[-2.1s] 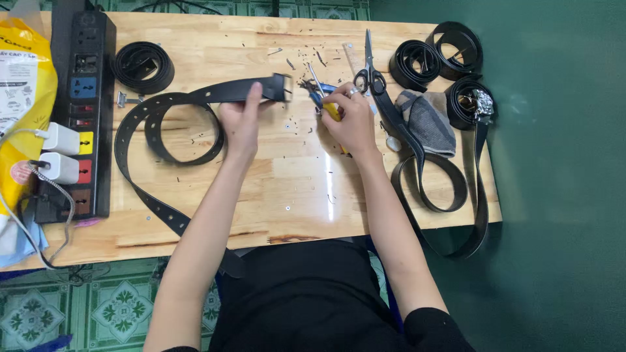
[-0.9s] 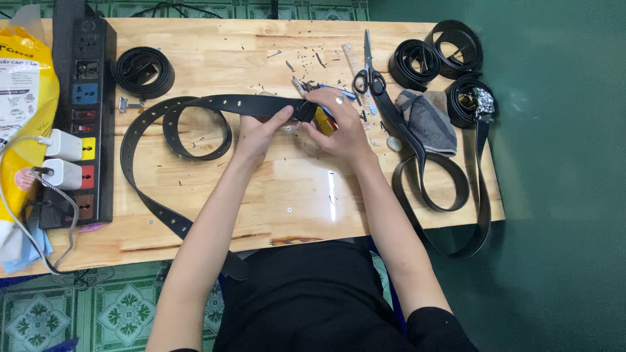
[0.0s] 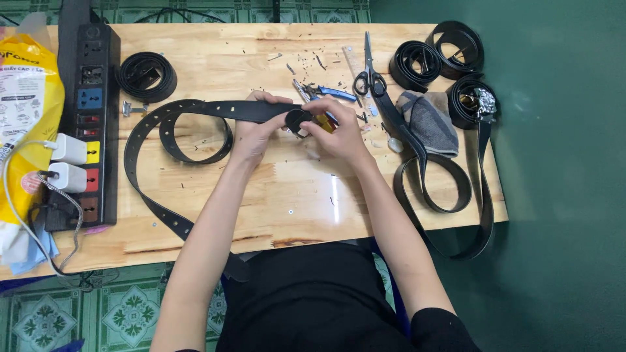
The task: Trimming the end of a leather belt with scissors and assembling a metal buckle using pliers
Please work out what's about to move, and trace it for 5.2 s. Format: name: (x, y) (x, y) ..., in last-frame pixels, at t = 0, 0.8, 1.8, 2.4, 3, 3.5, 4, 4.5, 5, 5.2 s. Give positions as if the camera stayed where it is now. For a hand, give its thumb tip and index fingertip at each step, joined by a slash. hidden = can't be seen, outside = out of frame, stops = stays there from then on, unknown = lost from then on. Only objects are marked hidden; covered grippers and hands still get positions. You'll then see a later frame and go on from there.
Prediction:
metal buckle with black leather tab: (303, 123) (306, 130) (315, 117) (311, 124) (311, 127) (308, 131) (309, 133) (309, 133) (330, 126) (331, 129)
left hand: (292, 113)/(275, 100) (291, 115)/(268, 105) (296, 119)/(289, 102) (304, 120)/(301, 110) (304, 125)/(303, 118) (295, 117)/(301, 118) (299, 122)/(302, 117) (297, 118)/(303, 118) (290, 107)/(296, 114) (298, 113)/(304, 118)
right hand: (300, 121)/(302, 104) (301, 124)/(304, 106) (318, 109)/(315, 95) (301, 118)/(303, 101) (302, 122)/(303, 109) (301, 124)/(299, 115) (302, 123)/(303, 115) (304, 124)/(302, 117) (328, 101)/(317, 103) (308, 122)/(309, 112)

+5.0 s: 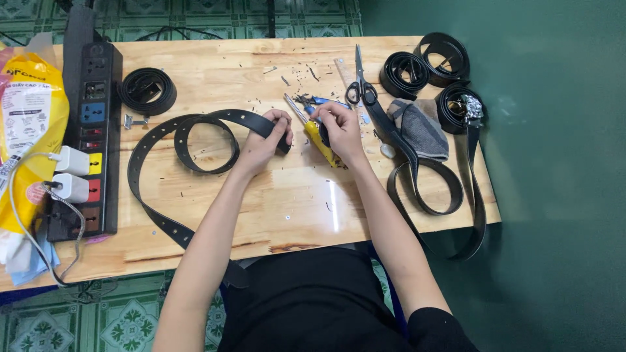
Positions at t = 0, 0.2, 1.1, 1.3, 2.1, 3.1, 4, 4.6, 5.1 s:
metal buckle with black leather tab: (324, 133) (324, 135) (329, 130) (361, 110) (367, 105) (336, 120) (331, 135) (334, 125) (340, 128)
left hand: (286, 117)/(291, 122) (293, 122)/(299, 126) (295, 121)/(302, 123) (295, 121)/(294, 118) (304, 134)/(298, 122) (302, 131)/(294, 115) (308, 143)/(300, 117) (306, 139)/(295, 112) (295, 127)/(283, 106)
right hand: (321, 109)/(310, 112) (302, 129)/(302, 120) (307, 124)/(306, 121) (345, 98)/(345, 95) (359, 97)/(360, 96) (330, 109)/(332, 104) (314, 129)/(311, 121) (335, 110)/(333, 115) (351, 109)/(354, 99)

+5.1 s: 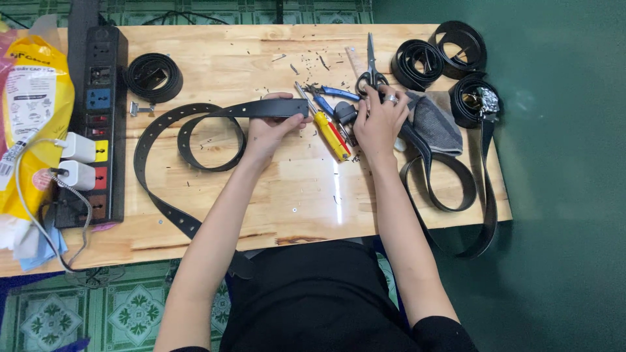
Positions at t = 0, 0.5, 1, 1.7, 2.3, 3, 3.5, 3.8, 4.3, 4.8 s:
black-handled scissors: (372, 70) (373, 77) (380, 76) (380, 62) (381, 71) (381, 94) (363, 93) (350, 98) (328, 115) (322, 117)
left hand: (303, 118)/(291, 96) (303, 117)/(292, 95) (303, 119)/(291, 97) (305, 119)/(293, 97) (294, 108)/(289, 94) (280, 104)/(284, 90) (293, 112)/(288, 107) (291, 119)/(286, 114) (275, 111)/(275, 104) (269, 104)/(264, 94)
right hand: (362, 101)/(365, 91) (371, 106)/(369, 96) (385, 96)/(387, 87) (362, 98)/(375, 104) (370, 94)/(368, 72) (339, 109)/(356, 103) (329, 116)/(357, 115) (326, 121)/(348, 121) (336, 123)/(347, 122) (344, 126)/(348, 121)

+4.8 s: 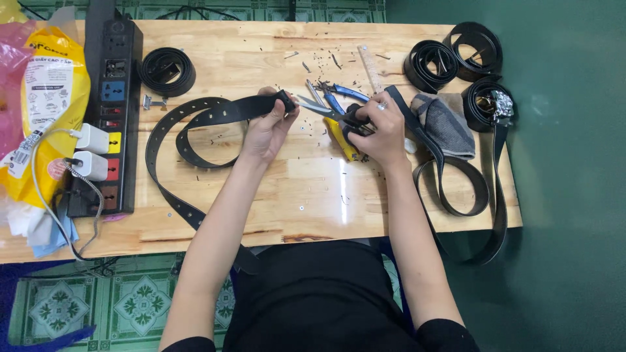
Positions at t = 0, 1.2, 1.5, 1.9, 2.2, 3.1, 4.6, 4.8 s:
long black leather belt with punched holes: (204, 114) (202, 118) (200, 117) (197, 110) (195, 107) (194, 110) (194, 121) (194, 122)
black-handled scissors: (335, 115) (331, 119) (331, 121) (332, 121) (333, 115) (328, 119) (321, 120) (318, 119)
left hand: (281, 101)/(276, 91) (284, 104)/(278, 95) (285, 103)/(282, 95) (285, 101)/(282, 90) (281, 94)/(281, 79) (280, 95)/(288, 81) (279, 96)/(279, 77) (276, 94)/(276, 76)
right hand: (355, 125)/(360, 120) (351, 128)/(356, 122) (350, 130)/(356, 125) (349, 131)/(356, 127) (349, 130)/(353, 127) (348, 131)/(355, 126) (339, 134)/(346, 129) (337, 133)/(344, 129)

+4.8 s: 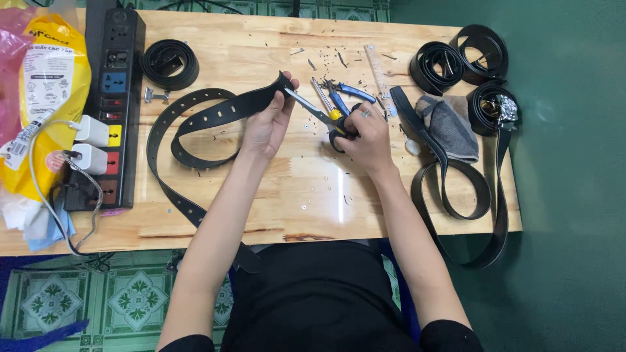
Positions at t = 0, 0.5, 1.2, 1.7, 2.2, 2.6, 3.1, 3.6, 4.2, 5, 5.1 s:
long black leather belt with punched holes: (198, 117) (195, 118) (197, 122) (197, 124) (197, 108) (197, 104) (199, 106) (197, 113) (198, 118) stops
black-handled scissors: (324, 117) (319, 117) (312, 118) (312, 120) (327, 104) (328, 105) (327, 107) (328, 107) (321, 119) stops
left hand: (283, 91)/(283, 72) (279, 90)/(280, 71) (277, 89)/(273, 71) (277, 89)/(274, 71) (271, 84)/(279, 71) (278, 86)/(287, 77) (288, 96)/(292, 88) (280, 89)/(282, 75) (279, 97)/(264, 87) (281, 97)/(263, 94) (281, 96)/(262, 93)
right hand: (342, 132)/(349, 129) (339, 134)/(346, 131) (329, 139)/(340, 136) (329, 141)/(338, 138) (343, 132)/(351, 130) (343, 132)/(351, 129) (343, 132)/(351, 130) (343, 130)/(351, 129) (337, 133)/(346, 132) stops

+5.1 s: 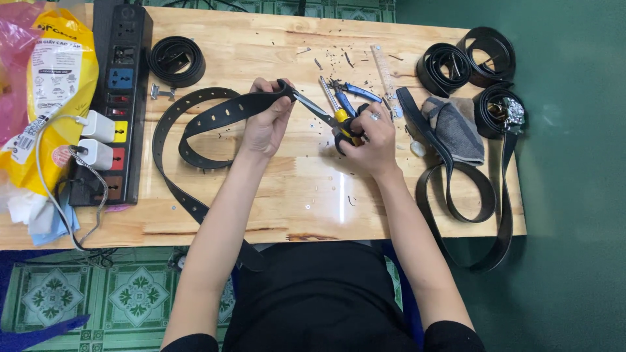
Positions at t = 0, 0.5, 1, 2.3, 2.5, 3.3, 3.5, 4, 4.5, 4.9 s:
long black leather belt with punched holes: (205, 117) (205, 117) (206, 116) (205, 103) (206, 103) (202, 98) (200, 99) (205, 101) (202, 106) (203, 113)
black-handled scissors: (328, 119) (327, 119) (327, 119) (333, 115) (332, 115) (336, 114) (335, 113) (342, 101) (344, 105) (338, 107)
left hand: (289, 95)/(271, 93) (292, 97)/(273, 93) (291, 98)/(272, 95) (283, 86)/(286, 78) (284, 88)/(289, 76) (283, 89)/(281, 74) (288, 94)/(283, 79) (299, 89)/(302, 81) (289, 88)/(293, 75) (286, 84)/(283, 69)
right hand: (345, 131)/(354, 132) (346, 133)/(355, 134) (345, 133)/(356, 134) (351, 133)/(357, 131) (352, 132)/(358, 130) (354, 129)/(358, 128) (354, 131)/(358, 128) (357, 127)/(364, 123) (359, 123)/(366, 117) (360, 120)/(367, 118)

